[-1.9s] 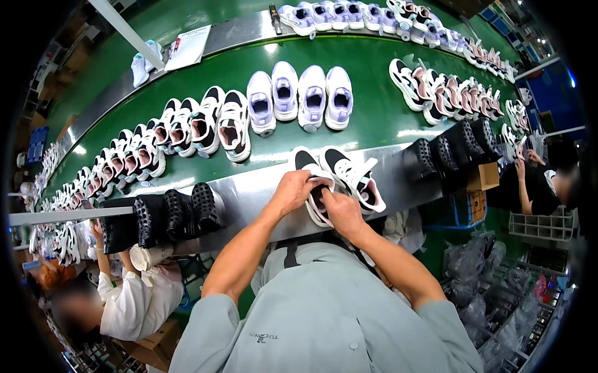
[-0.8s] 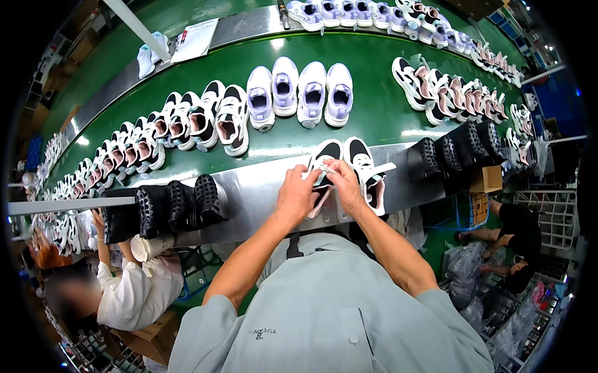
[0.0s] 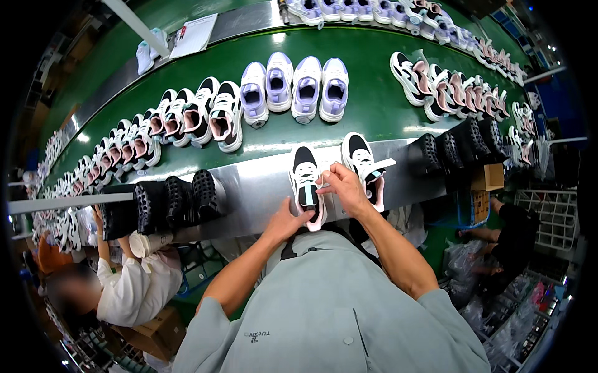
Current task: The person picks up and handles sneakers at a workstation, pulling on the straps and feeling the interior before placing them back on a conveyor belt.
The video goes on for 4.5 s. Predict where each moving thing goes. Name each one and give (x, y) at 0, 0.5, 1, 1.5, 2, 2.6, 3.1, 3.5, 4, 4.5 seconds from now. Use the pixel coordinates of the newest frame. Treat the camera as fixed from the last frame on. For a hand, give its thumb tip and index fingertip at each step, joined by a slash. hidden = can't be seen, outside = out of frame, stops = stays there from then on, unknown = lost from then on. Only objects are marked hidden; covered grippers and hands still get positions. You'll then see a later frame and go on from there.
black and white sneaker with pink lining: (307, 185) (322, 188) (312, 193) (313, 190) (282, 171) stops
black and white sneaker with pink lining: (363, 169) (363, 169) (363, 169) (363, 169) (374, 173) (378, 169) (367, 173) (352, 167) stops
left hand: (310, 216)/(293, 201) (300, 215)/(297, 184) (291, 198)/(313, 167) (296, 197)/(289, 169) (351, 190)/(345, 179) (371, 188)/(374, 182) (363, 201)/(358, 194) (347, 183)/(339, 182) (341, 179)/(336, 185) (347, 184)/(341, 182)
right hand: (325, 172)/(322, 176) (334, 197)/(333, 197) (319, 195)/(321, 194) (336, 187)/(344, 184) (372, 182)/(382, 168) (368, 189)/(374, 190) (354, 195)/(359, 195) (372, 174)/(366, 180) (354, 175)/(356, 183) (351, 184)/(353, 191)

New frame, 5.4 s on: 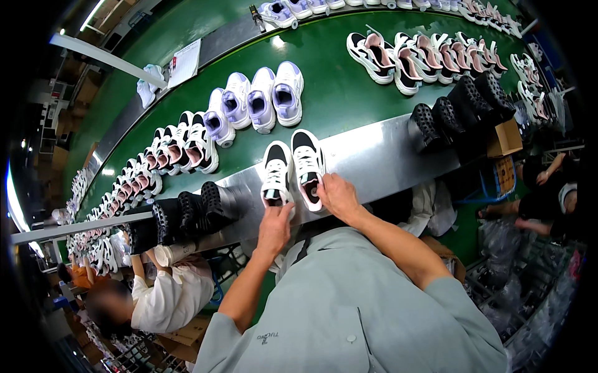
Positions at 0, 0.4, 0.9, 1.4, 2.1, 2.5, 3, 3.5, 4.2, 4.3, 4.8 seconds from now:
black and white sneaker with pink lining: (276, 177) (288, 174) (290, 172) (322, 110) (308, 88) stops
black and white sneaker with pink lining: (309, 168) (313, 166) (316, 167) (353, 106) (336, 85) stops
black and white strap sneaker: (370, 58) (370, 58) (370, 58) (370, 58) (370, 58) (377, 59) (303, 145) (306, 158) (311, 162) stops
black and white strap sneaker: (405, 66) (405, 66) (405, 66) (405, 66) (398, 71) (416, 71) (344, 154) (354, 158) (367, 153) (368, 152) (367, 148)
left hand: (288, 218)/(295, 203) (311, 210)/(315, 198) (312, 209)/(314, 198) (348, 141)/(346, 128) (388, 87)/(395, 76) (416, 83)/(402, 78) (333, 195)/(333, 181) (340, 162)/(333, 148) (369, 153)/(373, 146) (370, 154)/(372, 135) (366, 161)/(355, 143)
right hand: (319, 187)/(327, 184) (317, 184)/(323, 178) (327, 180)/(331, 171) (370, 168)/(381, 151) (364, 174)/(376, 157) (364, 173)/(375, 156) (411, 162)/(420, 153) (450, 130)/(464, 134) (370, 170)/(381, 165) (372, 174)/(383, 158) (374, 163)/(384, 158)

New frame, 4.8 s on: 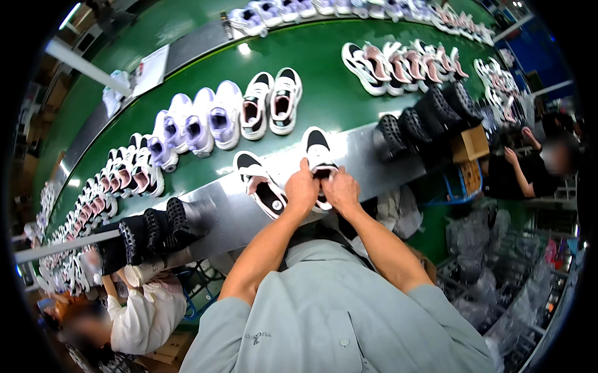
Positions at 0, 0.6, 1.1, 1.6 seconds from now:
black and white strap sneaker: (260, 185) (292, 170) (294, 171) (302, 163)
black perforated shoe form: (158, 230) (158, 230) (158, 230) (310, 224)
left hand: (318, 179)/(307, 161) (283, 201)/(275, 193) (163, 230)/(150, 234) (308, 195)/(300, 180)
right hand: (327, 181)/(338, 176) (335, 182)/(345, 172) (317, 202)/(323, 195) (311, 204)/(304, 211)

